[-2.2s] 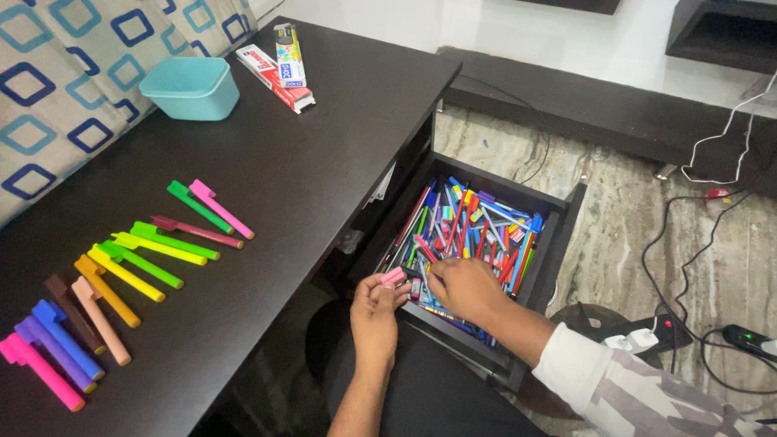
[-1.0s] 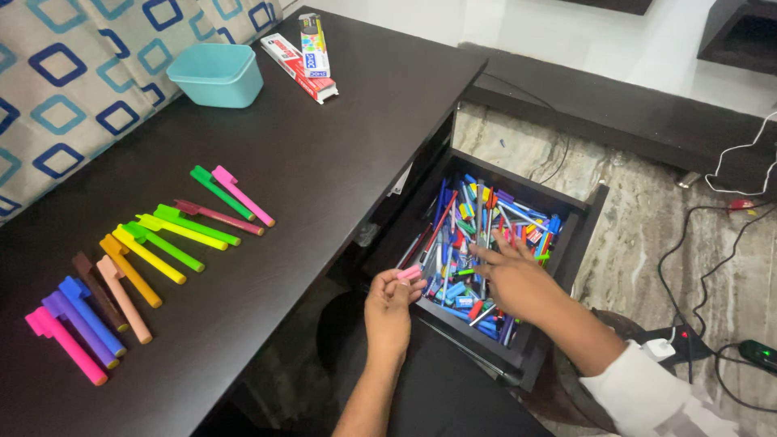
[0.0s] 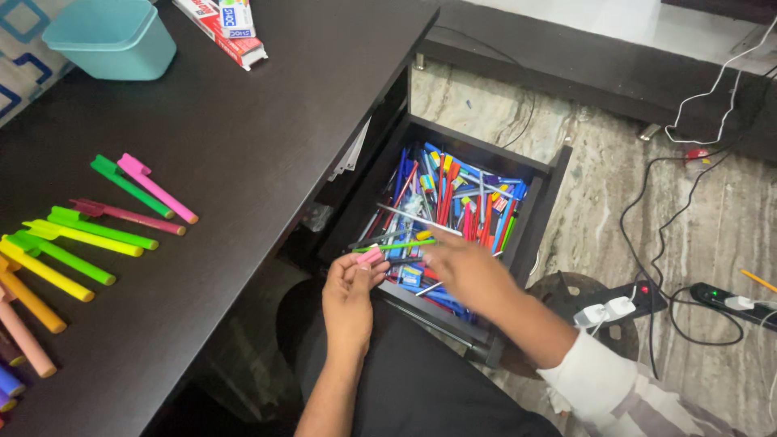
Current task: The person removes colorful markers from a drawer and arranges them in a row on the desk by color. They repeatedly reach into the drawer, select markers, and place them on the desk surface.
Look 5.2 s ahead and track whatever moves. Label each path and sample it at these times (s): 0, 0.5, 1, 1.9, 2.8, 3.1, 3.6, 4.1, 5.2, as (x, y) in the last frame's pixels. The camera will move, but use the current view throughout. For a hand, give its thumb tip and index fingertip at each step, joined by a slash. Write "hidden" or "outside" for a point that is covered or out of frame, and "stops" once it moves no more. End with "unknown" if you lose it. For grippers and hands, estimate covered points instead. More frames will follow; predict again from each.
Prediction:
light pink pen cap: (369, 257) (368, 261) (370, 260) (375, 260) (380, 261) (379, 261) (378, 260) (373, 256) (383, 248)
thin yellow pen: hidden hidden hidden (475, 217) (447, 232) (452, 224) (449, 212) (458, 224) (455, 255)
left hand: (363, 263)/(367, 254) (361, 267)/(368, 258) (361, 265)/(368, 257) (371, 266)/(374, 257) (377, 268)/(378, 259) (377, 268)/(378, 259) (376, 268)/(376, 258) (369, 263)/(370, 254) (380, 255)/(380, 249)
right hand: (431, 263)/(426, 249) (425, 294)/(425, 248) (443, 281)/(478, 235) (442, 254)/(429, 228) (456, 252)/(448, 241) (465, 238)/(455, 210) (461, 213)/(451, 197) (473, 211)/(465, 194) (449, 241)/(435, 251)

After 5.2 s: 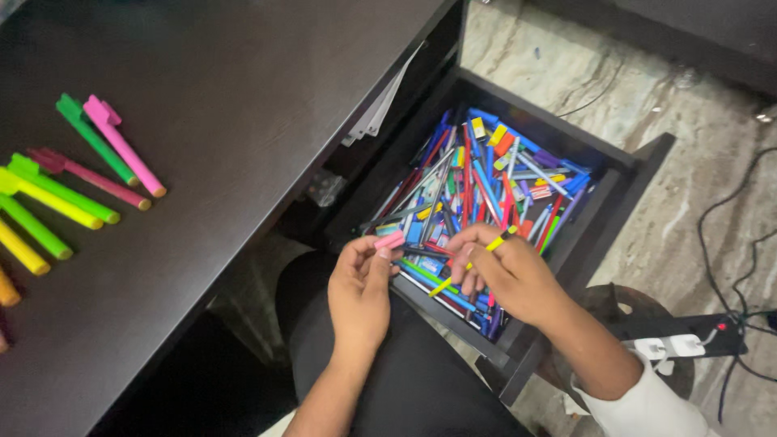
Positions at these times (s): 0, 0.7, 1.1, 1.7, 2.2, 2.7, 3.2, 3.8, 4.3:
light pink pen cap: (390, 242) (387, 238) (386, 237) (359, 238) (352, 244) (337, 249) stops
thin yellow pen: (474, 262) (470, 257) (508, 232) (483, 253) (510, 251) (456, 259) (455, 246) (453, 269) (468, 271)
left hand: (384, 250)/(386, 240) (383, 246)/(384, 239) (382, 246)/(383, 239) (351, 247)/(355, 236) (345, 253)/(347, 239) (329, 259)/(336, 247) (330, 264)/(337, 253) stops
right hand: (469, 246)/(450, 253) (455, 259)/(437, 257) (500, 221)/(483, 216) (476, 240)/(473, 225) (493, 218)/(526, 200) (402, 288)/(391, 274) (396, 277)/(392, 264) (408, 274)/(416, 259) (419, 263)/(418, 236)

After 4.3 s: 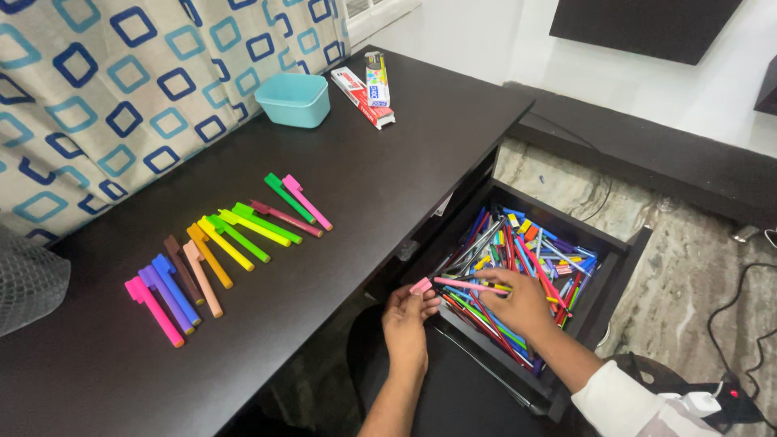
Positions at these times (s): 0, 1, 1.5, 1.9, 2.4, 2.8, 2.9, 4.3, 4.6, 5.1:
light pink pen cap: (420, 286) (412, 300) (137, 229) (109, 238) (135, 254) (138, 254) (138, 250) (135, 253) (150, 248) (157, 248)
light pink pen: (469, 286) (530, 230) outside (260, 56) (138, 139) (197, 251) (197, 249) (195, 251) (199, 247) (206, 245)
thin yellow pen: (524, 294) (500, 290) hidden hidden hidden hidden hidden hidden hidden hidden
left hand: (415, 291)/(419, 286) (407, 303)/(411, 296) (141, 235)/(126, 223) (108, 249)/(92, 232) (118, 262)/(119, 246) (116, 255)/(121, 241) (117, 252)/(125, 241) (106, 247)/(133, 250) (122, 245)/(147, 247) (133, 244)/(150, 237)
right hand: (483, 295)/(481, 275) (517, 250)/(525, 248) outside outside (171, 156)/(180, 155) (202, 257)/(202, 246) (201, 251)/(201, 242) (202, 253)/(209, 249) (188, 264)/(188, 247) (190, 259)/(193, 241)

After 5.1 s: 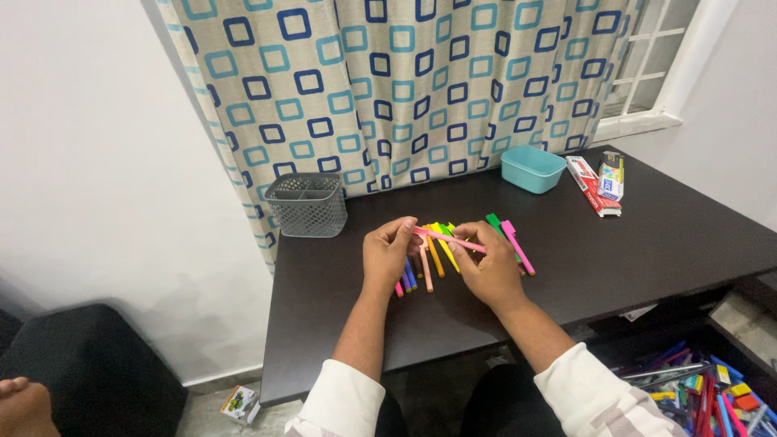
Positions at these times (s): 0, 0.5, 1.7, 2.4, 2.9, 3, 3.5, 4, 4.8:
light pink pen cap: (419, 231) (416, 227) (428, 221) (423, 226) (421, 224) (420, 225) (428, 219) (542, 234) (523, 222)
light pink pen: (455, 242) (451, 245) (449, 248) (445, 249) (443, 247) (442, 248) (455, 242) (565, 248) (532, 245)
left hand: (411, 221)/(416, 222) (411, 227)/(414, 215) (466, 271)/(423, 203) (468, 270)/(420, 205) (466, 269)/(416, 205) (466, 270)/(417, 207) (469, 269)/(419, 204) (475, 266)/(436, 206) (451, 253)/(430, 219)
right hand: (451, 245)/(457, 234) (446, 250)/(446, 237) (442, 253)/(441, 233) (435, 256)/(439, 235) (434, 257)/(449, 237) (433, 257)/(448, 238) (449, 246)/(457, 241) (568, 245)/(574, 249) (648, 409)/(654, 393)

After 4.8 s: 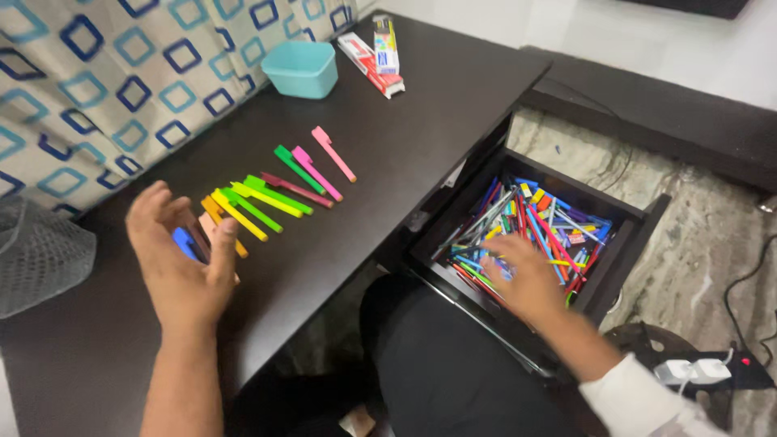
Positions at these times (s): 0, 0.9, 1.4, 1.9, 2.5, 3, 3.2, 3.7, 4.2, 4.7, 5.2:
red pen: hidden hidden hidden hidden hidden (535, 256) (535, 256) (539, 238) (522, 262) (495, 234) (493, 229)
left hand: (228, 223)/(167, 197) (481, 272)/(489, 241) (496, 281)/(503, 257) (494, 283)/(497, 263) (492, 285)/(492, 274) (492, 281)/(490, 279) (488, 278)/(489, 273) (510, 276)/(495, 265) (506, 274)/(504, 269) (490, 261)/(488, 252) (483, 261)/(480, 252)
right hand: (484, 263)/(485, 246) (517, 285)/(507, 273) (519, 279)/(517, 275) (511, 303)/(509, 297) (551, 275)/(562, 263) (547, 271)/(550, 263) (538, 275)/(551, 263) (541, 257)/(548, 247) (522, 270)/(520, 270) (522, 263)/(515, 252) (534, 243)/(533, 240)

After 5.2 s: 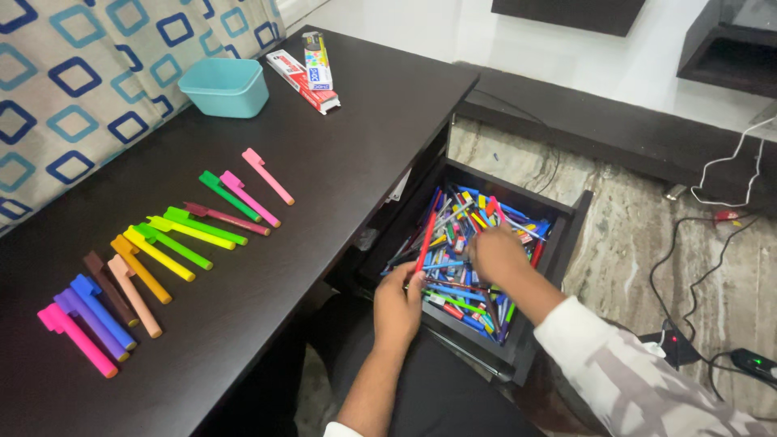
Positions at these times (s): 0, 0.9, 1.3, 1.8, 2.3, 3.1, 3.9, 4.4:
red pen: (426, 242) (399, 258) (398, 258) (400, 260) (414, 259) (408, 267) (252, 127) (272, 159)
red pen cap: hidden (446, 228) (443, 240) (441, 242) (439, 245) (432, 254) (239, 116) (243, 141)
left hand: (421, 275)/(417, 265) (389, 274)/(383, 267) (382, 274)/(377, 263) (385, 277)/(381, 265) (391, 269)/(401, 280) (391, 275)/(398, 282) (468, 311)/(477, 255) (560, 418)/(589, 363)
right hand: (471, 249)/(471, 247) (448, 240)/(454, 230) (447, 248)/(439, 235) (448, 249)/(438, 239) (440, 252)/(432, 241) (435, 260)/(426, 250) (270, 135)/(250, 119) (259, 112)/(249, 90)

